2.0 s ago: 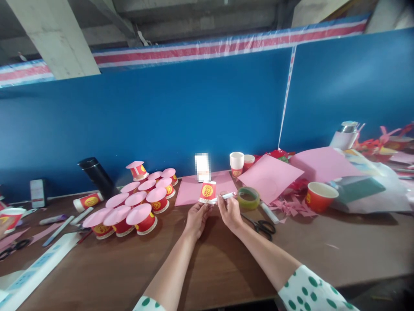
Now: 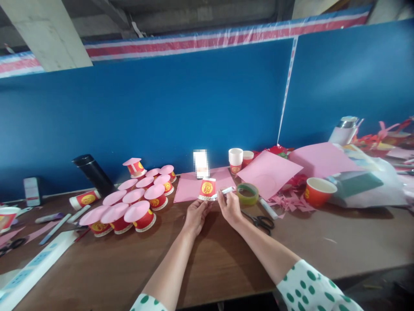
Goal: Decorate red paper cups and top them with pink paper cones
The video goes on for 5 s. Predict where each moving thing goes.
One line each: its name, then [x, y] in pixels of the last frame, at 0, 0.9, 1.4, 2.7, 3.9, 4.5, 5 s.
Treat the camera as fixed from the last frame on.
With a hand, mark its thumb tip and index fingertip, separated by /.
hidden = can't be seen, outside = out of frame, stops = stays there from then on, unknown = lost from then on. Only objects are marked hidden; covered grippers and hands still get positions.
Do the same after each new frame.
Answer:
right hand: [219, 191]/[217, 195] [219, 191]/[218, 197] [218, 192]/[217, 196] [220, 190]/[219, 197] [214, 193]/[214, 186] [214, 194]/[219, 184] [223, 188]/[226, 179]

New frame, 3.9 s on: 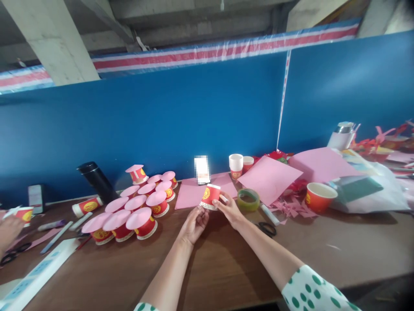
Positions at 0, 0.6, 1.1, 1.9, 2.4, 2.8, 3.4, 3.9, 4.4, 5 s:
white marker pen: [224, 199] [226, 198] [233, 194] [224, 201] stops
right hand: [216, 199]/[215, 192] [215, 200]/[220, 190] [224, 193]/[227, 185] [215, 201]/[213, 204] [215, 202]/[213, 204] [215, 202]/[212, 204] [215, 201]/[213, 204] stops

